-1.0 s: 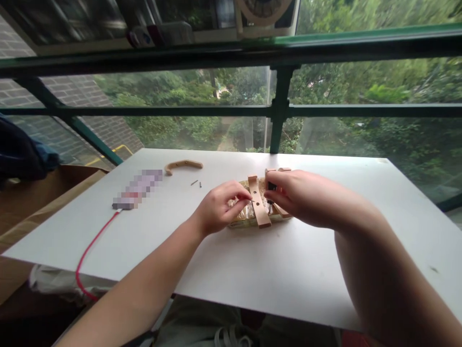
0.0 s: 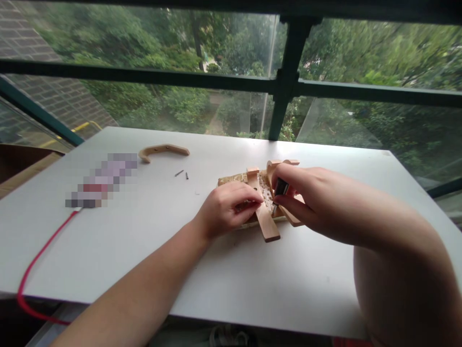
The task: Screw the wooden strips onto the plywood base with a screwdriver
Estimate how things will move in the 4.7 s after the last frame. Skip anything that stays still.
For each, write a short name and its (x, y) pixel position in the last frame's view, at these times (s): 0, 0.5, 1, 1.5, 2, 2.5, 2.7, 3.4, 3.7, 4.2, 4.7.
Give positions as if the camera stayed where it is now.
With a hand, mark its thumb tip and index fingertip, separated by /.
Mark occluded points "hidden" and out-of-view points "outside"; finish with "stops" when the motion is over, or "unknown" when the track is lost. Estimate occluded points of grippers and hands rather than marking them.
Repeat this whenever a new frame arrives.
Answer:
black-handled screwdriver: (280, 189) (281, 169) (269, 173) (268, 173) (266, 177) (265, 183) (266, 182) (269, 181) (270, 181) (263, 177) (265, 173)
left hand: (259, 206)/(264, 204) (259, 205)/(257, 188) (259, 203)/(259, 193) (259, 203)/(260, 198) stops
right hand: (283, 200)/(286, 199) (280, 180)/(276, 158) (272, 182)/(261, 162) (273, 183)/(255, 160) (279, 186)/(249, 167) (276, 191)/(250, 179) (277, 191)/(253, 181) (279, 191)/(262, 184) (286, 192)/(264, 183) (274, 186)/(248, 168) (263, 185)/(251, 165)

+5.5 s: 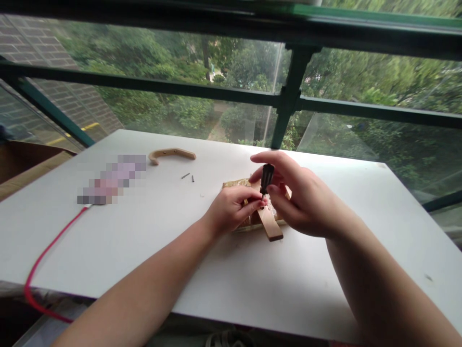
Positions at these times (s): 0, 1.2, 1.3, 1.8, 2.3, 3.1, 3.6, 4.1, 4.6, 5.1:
right hand: (273, 193)/(253, 163) (261, 189)/(265, 177) (261, 191)/(262, 177) (265, 190)/(261, 181) (261, 190)/(263, 179) (266, 192)/(256, 176) (263, 187)/(264, 175) (272, 194)/(249, 169) (262, 192)/(259, 181) (260, 189)/(262, 177)

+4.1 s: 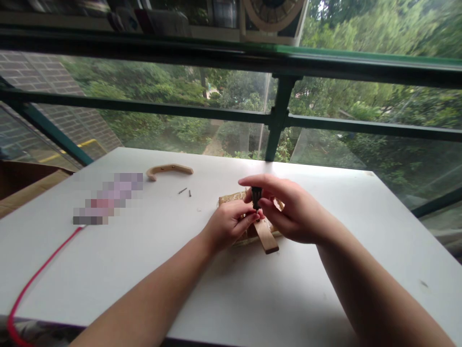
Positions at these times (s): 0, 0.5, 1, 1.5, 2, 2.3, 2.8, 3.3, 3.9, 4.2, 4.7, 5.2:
right hand: (265, 207)/(242, 185) (255, 206)/(252, 195) (253, 203)/(255, 191) (259, 206)/(253, 195) (255, 204)/(256, 194) (258, 210)/(250, 191) (261, 206)/(259, 197) (259, 205)/(260, 196) (261, 208)/(252, 197) (255, 207)/(256, 197) (254, 209)/(257, 196) (264, 206)/(257, 197)

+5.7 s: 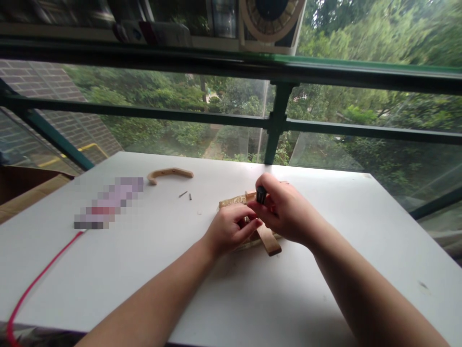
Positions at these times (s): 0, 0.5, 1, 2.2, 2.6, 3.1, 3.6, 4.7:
right hand: (254, 205)/(262, 198) (260, 214)/(244, 192) (251, 209)/(257, 201) (257, 213)/(254, 204) (253, 208)/(260, 200) (266, 211)/(255, 203) (260, 210)/(268, 202) (269, 210)/(250, 192)

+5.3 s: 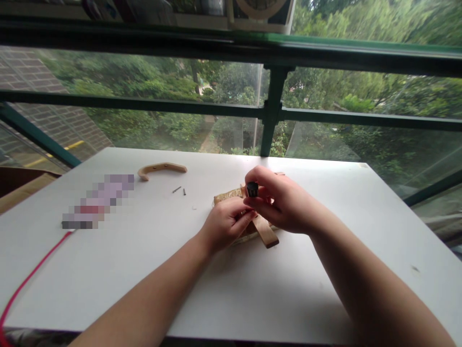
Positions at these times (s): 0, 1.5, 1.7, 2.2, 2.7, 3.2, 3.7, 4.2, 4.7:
right hand: (252, 203)/(252, 193) (254, 205)/(255, 198) (253, 206)/(254, 198) (259, 205)/(253, 198) (250, 205)/(254, 195) (260, 206)/(251, 197) (254, 205)/(267, 196) (262, 205)/(254, 197) (253, 206)/(262, 199)

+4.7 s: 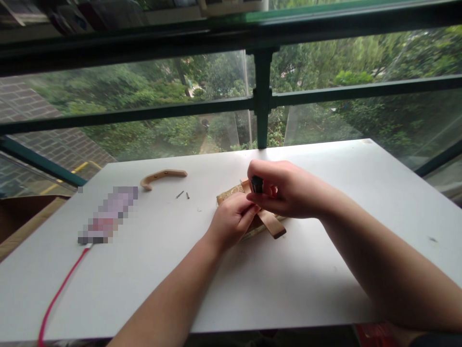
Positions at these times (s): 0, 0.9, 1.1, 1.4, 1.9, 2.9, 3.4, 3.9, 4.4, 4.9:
right hand: (253, 200)/(261, 191) (249, 202)/(255, 193) (247, 198)/(256, 190) (248, 197)/(257, 188) (247, 196)/(255, 189) (254, 201)/(249, 194) (261, 205)/(239, 191) (257, 201)/(264, 192) (264, 204)/(239, 189) (259, 199)/(255, 192)

